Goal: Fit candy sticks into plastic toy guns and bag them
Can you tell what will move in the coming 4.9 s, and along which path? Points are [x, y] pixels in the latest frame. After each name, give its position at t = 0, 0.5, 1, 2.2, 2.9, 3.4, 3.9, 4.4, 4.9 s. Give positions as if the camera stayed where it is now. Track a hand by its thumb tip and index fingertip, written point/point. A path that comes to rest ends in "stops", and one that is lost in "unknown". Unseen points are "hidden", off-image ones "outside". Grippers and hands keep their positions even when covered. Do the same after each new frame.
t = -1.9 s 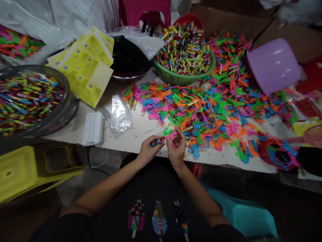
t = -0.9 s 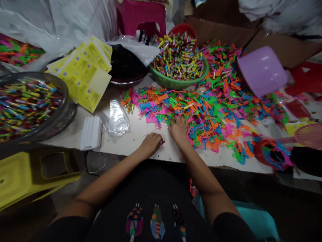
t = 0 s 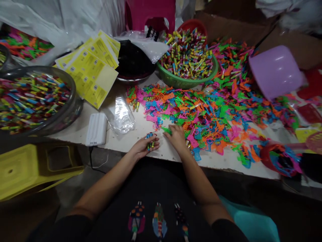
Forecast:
handful of candy sticks: [150, 141] [146, 133] [151, 129] [154, 141] [157, 143] [156, 144] [158, 141] [151, 135] [159, 139]
green toy gun: hidden hidden hidden hidden hidden hidden hidden [171, 124] [170, 132]
left hand: [156, 137]/[156, 136] [154, 134]/[150, 135] [156, 132]/[154, 132] [164, 140]/[162, 136] [166, 145]/[164, 141] [166, 145]/[164, 144] [168, 142]/[165, 141] [161, 132]/[160, 129] [167, 139]/[166, 135]
right hand: [166, 131]/[167, 127] [244, 136]/[240, 139] [256, 145]/[259, 147] [176, 135]/[175, 141] [172, 138]/[172, 144] [171, 139]/[170, 145] [189, 125]/[192, 128] [181, 125]/[183, 125] [166, 135]/[170, 137]

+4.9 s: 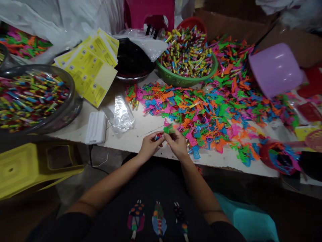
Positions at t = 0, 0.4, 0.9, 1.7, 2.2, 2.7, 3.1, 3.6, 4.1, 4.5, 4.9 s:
handful of candy sticks: [158, 137] [159, 138] [164, 137] [155, 134] [149, 128] [151, 130] [155, 132] [157, 132] [160, 134] [164, 136] [170, 136]
green toy gun: [169, 130] [171, 138] [181, 133] hidden hidden hidden hidden hidden hidden hidden hidden
green toy gun: hidden hidden hidden hidden hidden hidden [166, 139] [173, 133] [172, 135] [174, 133] hidden
orange toy gun: hidden hidden hidden hidden hidden hidden [164, 131] [171, 125] [171, 125] [171, 125] hidden
left hand: [167, 137]/[165, 133] [168, 139]/[167, 141] [170, 139]/[170, 136] [161, 127]/[161, 127] [158, 127]/[158, 124] [159, 129]/[158, 126] [164, 132]/[162, 128] [166, 133]/[165, 128] [169, 137]/[168, 134] [171, 138]/[171, 136] [175, 137]/[175, 133]
right hand: [166, 133]/[169, 135] [170, 137]/[173, 143] [181, 133]/[183, 140] [166, 123]/[163, 121] [181, 111]/[178, 107] [184, 110]/[180, 104] [169, 130]/[164, 124] [172, 127]/[170, 127] [171, 129]/[168, 133] [179, 123]/[178, 132] [206, 107]/[207, 112]

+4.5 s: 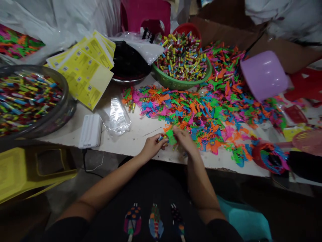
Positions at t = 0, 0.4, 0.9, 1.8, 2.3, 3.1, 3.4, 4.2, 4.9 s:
handful of candy sticks: [160, 138] [166, 139] [155, 131] [162, 141] [164, 138] [163, 133] [153, 130] [142, 137] [154, 137]
green toy gun: hidden hidden [176, 127] [169, 136] [173, 139] hidden hidden hidden hidden
pink toy gun: hidden hidden hidden hidden hidden [194, 114] [193, 120] [167, 130] [164, 134]
left hand: [168, 141]/[168, 138] [172, 140]/[172, 135] [163, 129]/[164, 131] [167, 141]/[168, 139] [169, 142]/[170, 140] [169, 137]/[168, 132] [157, 136]/[157, 127] [146, 132]/[145, 125] [158, 140]/[156, 133]
right hand: [176, 126]/[174, 134] [202, 110]/[202, 115] [181, 134]/[181, 130] [168, 134]/[171, 142] [172, 133]/[174, 142] [190, 120]/[189, 123] [191, 117]/[194, 118] [167, 128]/[169, 132] [164, 133]/[166, 138]

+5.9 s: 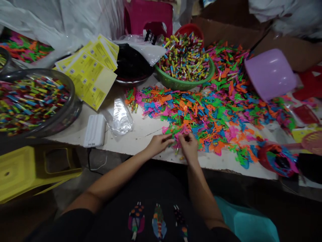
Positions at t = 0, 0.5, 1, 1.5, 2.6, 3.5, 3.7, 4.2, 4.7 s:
orange toy gun: hidden hidden hidden [186, 102] [148, 129] [163, 130] [165, 124] hidden hidden
left hand: [172, 138]/[172, 133] [171, 133]/[175, 132] [166, 128]/[166, 121] [165, 129]/[167, 126] [149, 129]/[148, 127] [164, 128]/[162, 127] [168, 123]/[165, 122] [161, 129]/[160, 129] [152, 132]/[152, 130]
right hand: [180, 134]/[182, 138] [177, 123]/[175, 124] [166, 121]/[164, 118] [185, 107]/[184, 108] [166, 125]/[163, 122] [168, 120]/[168, 118] [168, 118]/[169, 117] [259, 145]/[268, 144] [244, 143]/[250, 141]

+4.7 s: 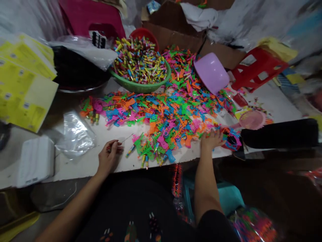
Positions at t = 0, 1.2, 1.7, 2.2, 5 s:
pink toy gun: hidden [91, 157] [109, 145] [109, 145] hidden
orange toy gun: hidden [122, 148] [130, 144] [131, 153] hidden
left hand: [118, 142]/[119, 140] [122, 141]/[123, 138] [125, 143]/[126, 141] [128, 146]/[128, 153] [136, 147]/[134, 140]
right hand: [205, 131]/[209, 129] [123, 150]/[125, 141] [130, 140]/[135, 137] [132, 153]/[132, 148] unknown

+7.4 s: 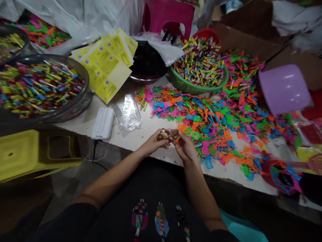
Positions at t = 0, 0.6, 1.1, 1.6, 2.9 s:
handful of candy sticks: [165, 136] [160, 139] [157, 134] [166, 136] [167, 133]
orange toy gun: [178, 139] [169, 145] hidden hidden hidden
left hand: [171, 141]/[169, 134] [168, 134]/[167, 137] [165, 133]/[163, 131] [170, 137]/[171, 135] [171, 130]/[171, 128]
right hand: [179, 131]/[176, 130] [170, 138]/[163, 148] [180, 132]/[179, 134] [176, 133]/[175, 137] [202, 114]/[200, 114]

